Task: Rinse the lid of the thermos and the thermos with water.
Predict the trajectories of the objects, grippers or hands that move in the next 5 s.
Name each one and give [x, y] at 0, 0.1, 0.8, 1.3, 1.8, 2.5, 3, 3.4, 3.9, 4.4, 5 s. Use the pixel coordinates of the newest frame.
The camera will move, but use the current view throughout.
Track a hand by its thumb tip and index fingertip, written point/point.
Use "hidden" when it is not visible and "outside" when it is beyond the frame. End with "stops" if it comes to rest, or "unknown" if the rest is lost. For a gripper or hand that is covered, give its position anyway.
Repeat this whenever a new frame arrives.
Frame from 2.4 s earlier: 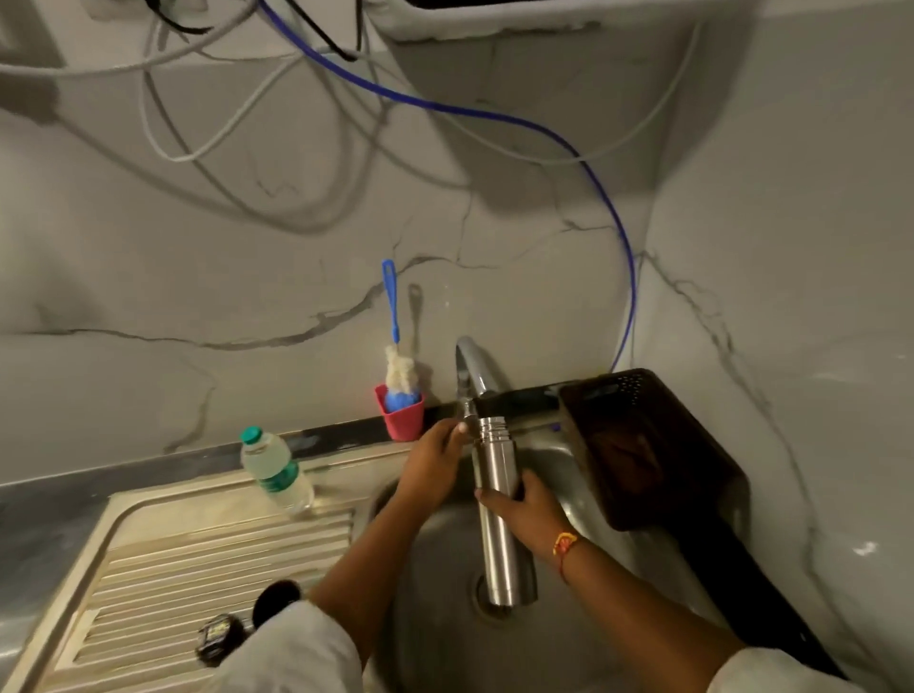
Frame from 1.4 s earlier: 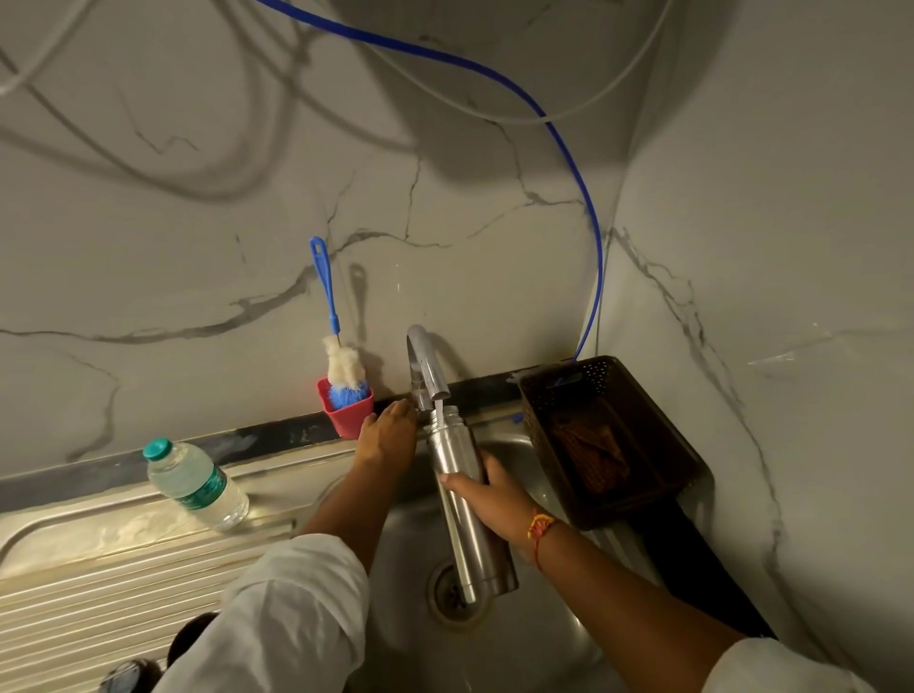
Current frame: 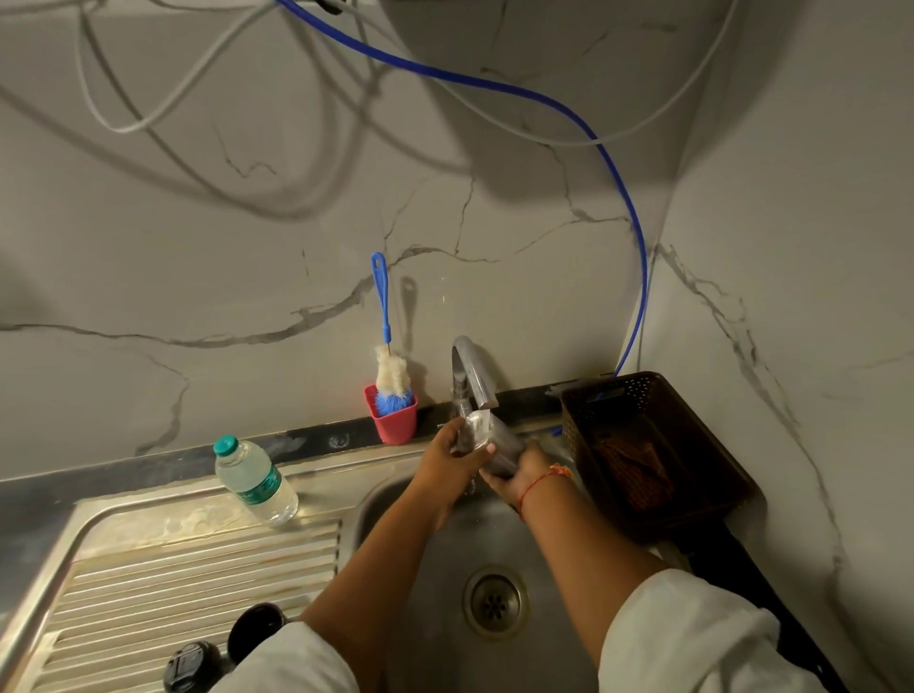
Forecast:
steel thermos flask: [496, 442] [487, 444] [491, 441] [491, 458] [489, 451] [483, 470] [463, 511] [485, 499] [503, 494] [508, 488] [498, 500]
left hand: [493, 447]/[469, 423] [484, 441]/[461, 425] [496, 452]/[464, 416] [470, 447]/[444, 430] [494, 464]/[467, 431] [476, 486]/[443, 466] [476, 553]/[454, 502] [493, 495]/[481, 452] [454, 451]/[456, 439] [449, 432]/[450, 424] [449, 448]/[460, 441]
right hand: [518, 435]/[499, 451] [516, 426]/[492, 449] [516, 450]/[485, 447] [504, 440]/[492, 451] [525, 443]/[498, 450] [470, 446]/[477, 465] [460, 452]/[483, 433] [465, 480]/[483, 440] [467, 470]/[490, 444] [475, 474]/[492, 438] [472, 501]/[483, 456]

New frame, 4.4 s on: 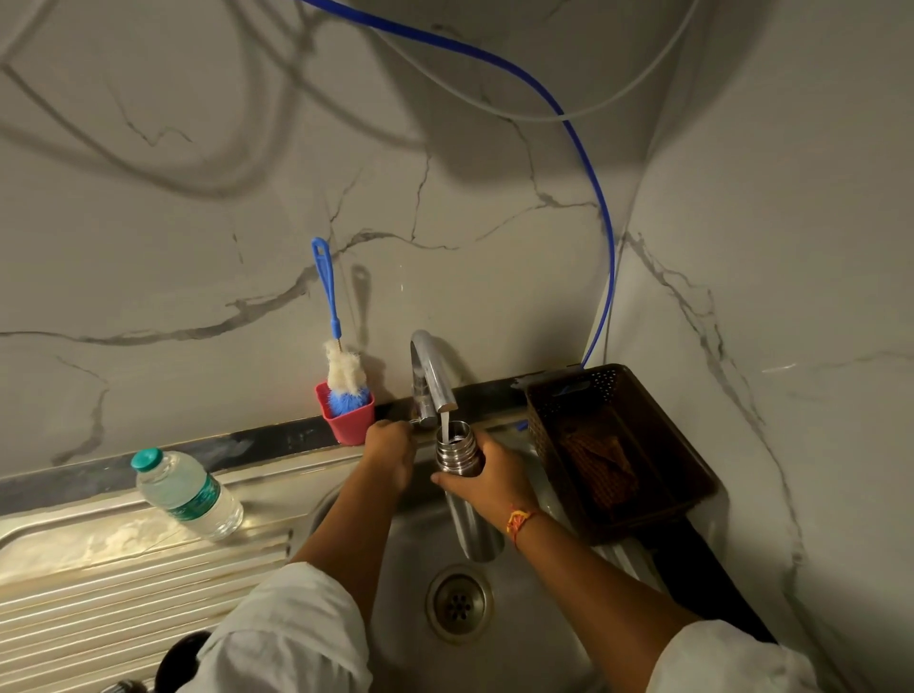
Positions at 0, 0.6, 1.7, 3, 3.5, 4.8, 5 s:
steel thermos flask: [470, 493] [458, 508] [423, 528] [437, 516] [443, 527] [159, 564] [22, 584]
left hand: [409, 431]/[410, 423] [408, 450]/[420, 443] [378, 504]/[404, 511] [344, 508]/[370, 517] [343, 507]/[371, 520] [199, 580]/[159, 521] [83, 597]/[21, 546]
right hand: [434, 479]/[453, 439] [430, 510]/[443, 459] [439, 511]/[412, 557] [432, 504]/[402, 542] [422, 521]/[396, 546] [87, 592]/[148, 475] outside/[48, 510]

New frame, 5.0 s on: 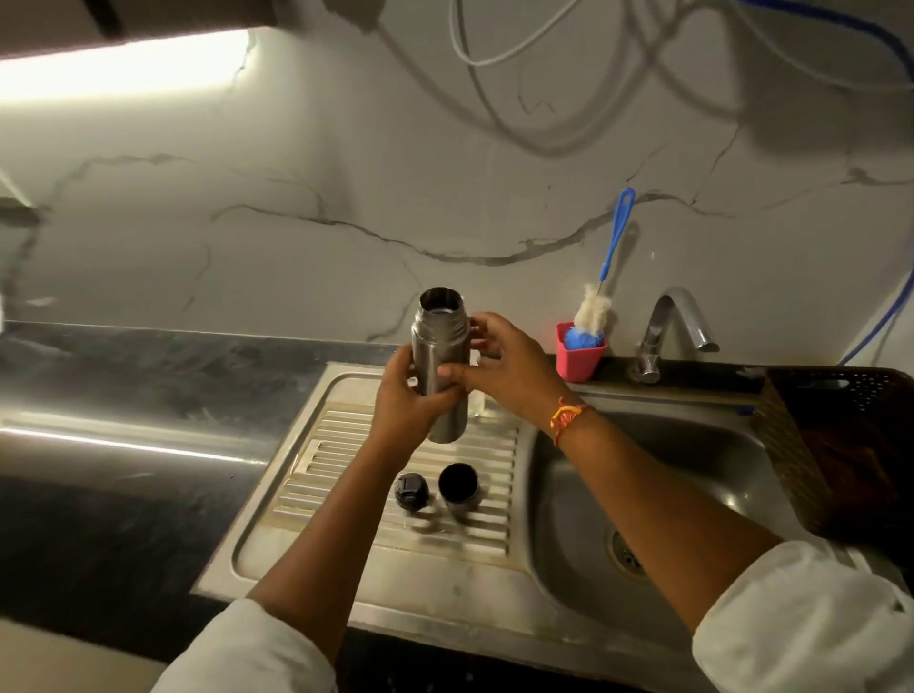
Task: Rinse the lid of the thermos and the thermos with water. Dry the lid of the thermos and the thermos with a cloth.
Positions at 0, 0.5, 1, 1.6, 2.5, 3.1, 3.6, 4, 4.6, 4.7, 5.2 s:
steel thermos flask: [441, 366] [380, 398] [391, 418] stops
steel cup-shaped thermos lid with black interior: [460, 486] [460, 486] [460, 486] [460, 486] [460, 486] [460, 486] [460, 486] [460, 486] [460, 486] [464, 482] [482, 463]
red checkered cloth: [853, 474] [853, 474] [853, 474] [853, 474] [853, 474] [813, 447] [848, 413] [765, 407] [568, 465] [550, 467] [543, 473]
left hand: [458, 389]/[431, 349] [403, 414]/[375, 384] [412, 432]/[383, 403] [406, 461]/[369, 445] [780, 491]/[753, 436] [832, 506]/[811, 444] [828, 461]/[793, 425] [738, 397]/[748, 409] [525, 463]/[514, 452] [497, 478]/[484, 463] [478, 460]/[482, 466]
right hand: [437, 373]/[455, 330] [421, 421]/[430, 401] [427, 439]/[438, 420] [430, 448]/[442, 423] [812, 450]/[823, 449] [828, 446]/[837, 446] [881, 404]/[872, 410] [807, 428]/[764, 406] [572, 438]/[565, 441] [552, 442]/[548, 445] [546, 440]/[547, 441]

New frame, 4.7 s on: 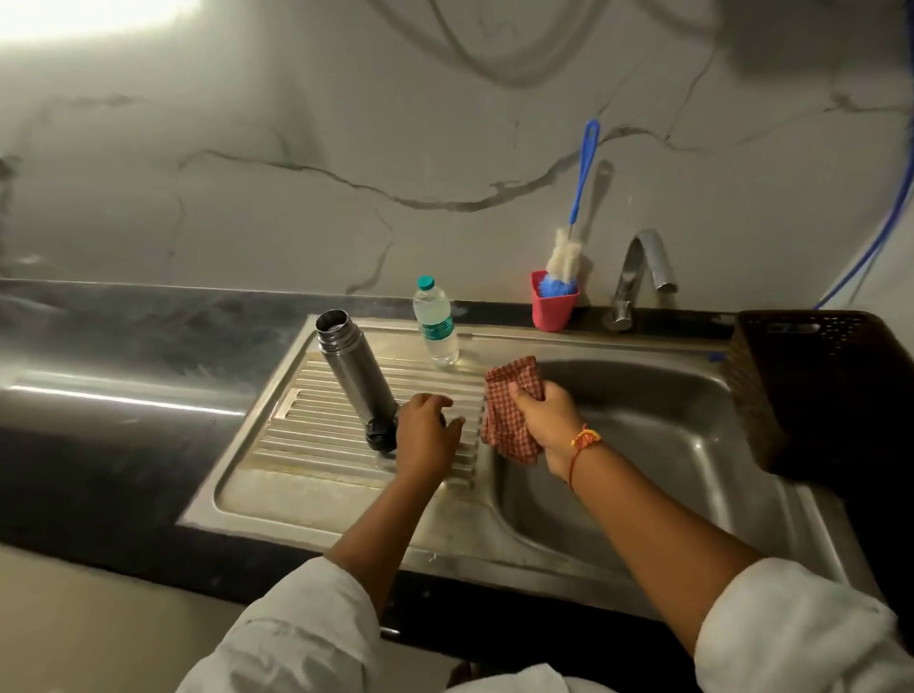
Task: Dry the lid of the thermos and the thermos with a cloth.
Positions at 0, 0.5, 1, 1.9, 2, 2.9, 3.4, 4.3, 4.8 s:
steel cup-shaped thermos lid with black interior: [431, 425] [446, 406] [529, 374] [497, 355] [464, 361] [397, 407] [416, 415] [413, 388] [421, 390]
red checkered cloth: [513, 409] [510, 415] [550, 362] [522, 369] [481, 348] [410, 381] [420, 384] [435, 363] [455, 401]
left hand: [460, 420]/[450, 406] [441, 402]/[446, 408] [519, 354]/[546, 350] [472, 353]/[496, 344] [449, 355]/[472, 342] [382, 392]/[401, 387] [402, 398]/[424, 395] [407, 381]/[421, 372] [405, 383]/[429, 378]
right hand: [511, 384]/[510, 388] [505, 382]/[509, 384] [543, 345]/[530, 321] [504, 311]/[493, 324] [473, 328]/[470, 321] [394, 376]/[391, 366] [407, 389]/[404, 379] [417, 388]/[417, 358] [437, 361]/[426, 353]

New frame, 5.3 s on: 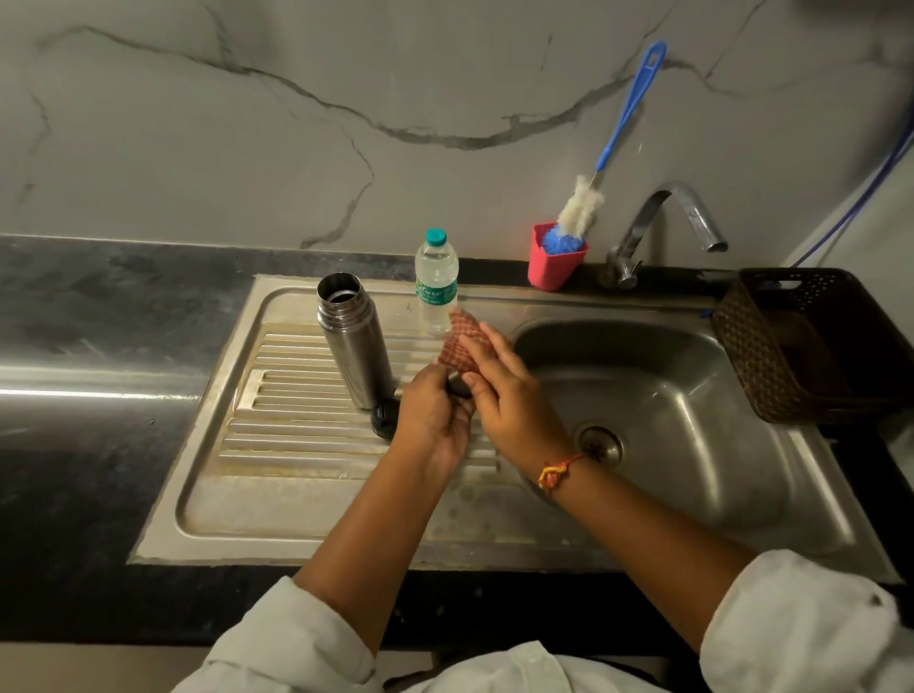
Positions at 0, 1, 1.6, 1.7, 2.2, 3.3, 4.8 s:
steel cup-shaped thermos lid with black interior: [458, 381] [472, 355] [463, 353] [476, 359] [508, 366] [571, 310] [612, 309]
red checkered cloth: [463, 346] [496, 369] [493, 384] [503, 383] [542, 390] [579, 351] [634, 352]
left hand: [449, 368]/[470, 357] [450, 340]/[479, 337] [443, 340]/[471, 336] [450, 346]/[478, 342] [485, 342]/[510, 345] [567, 335]/[583, 321] [621, 341]/[628, 315]
right hand: [469, 373]/[462, 334] [504, 327]/[485, 320] [494, 343]/[487, 319] [506, 338]/[492, 324] [530, 331]/[511, 345] [598, 307]/[570, 313] [648, 297]/[616, 292]

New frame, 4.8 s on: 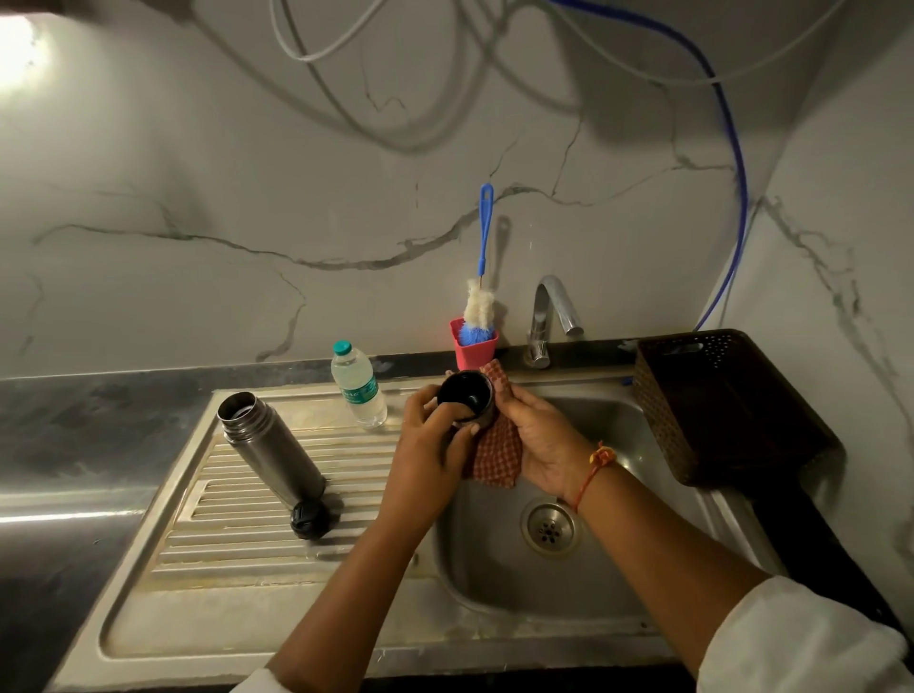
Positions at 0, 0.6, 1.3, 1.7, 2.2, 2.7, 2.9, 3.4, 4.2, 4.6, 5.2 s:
steel cup-shaped thermos lid with black interior: [466, 400] [438, 393] [461, 406] [459, 417] [466, 406] [464, 412] [452, 401] [451, 413] [434, 389] [419, 389] [429, 399]
red checkered cloth: [496, 436] [514, 407] [496, 445] [470, 393] [500, 431] [504, 435] [468, 389] [476, 424] [452, 380] [461, 370] [458, 428]
left hand: [474, 428]/[472, 405] [467, 400]/[435, 372] [457, 377]/[466, 376] [459, 386]/[485, 404] [455, 374]/[472, 382] [456, 380]/[473, 388] [448, 376]/[474, 401] [445, 375]/[464, 388] [429, 357]/[446, 373] [405, 364]/[423, 376] [425, 373]/[448, 385]
right hand: [497, 386]/[477, 383] [531, 357]/[516, 370] [465, 397]/[452, 408] [499, 436]/[469, 418] [478, 407]/[471, 424] [485, 439]/[476, 431] [500, 408]/[468, 383] [459, 400]/[457, 421] [452, 404]/[446, 396] [458, 369]/[457, 390] [434, 399]/[428, 404]

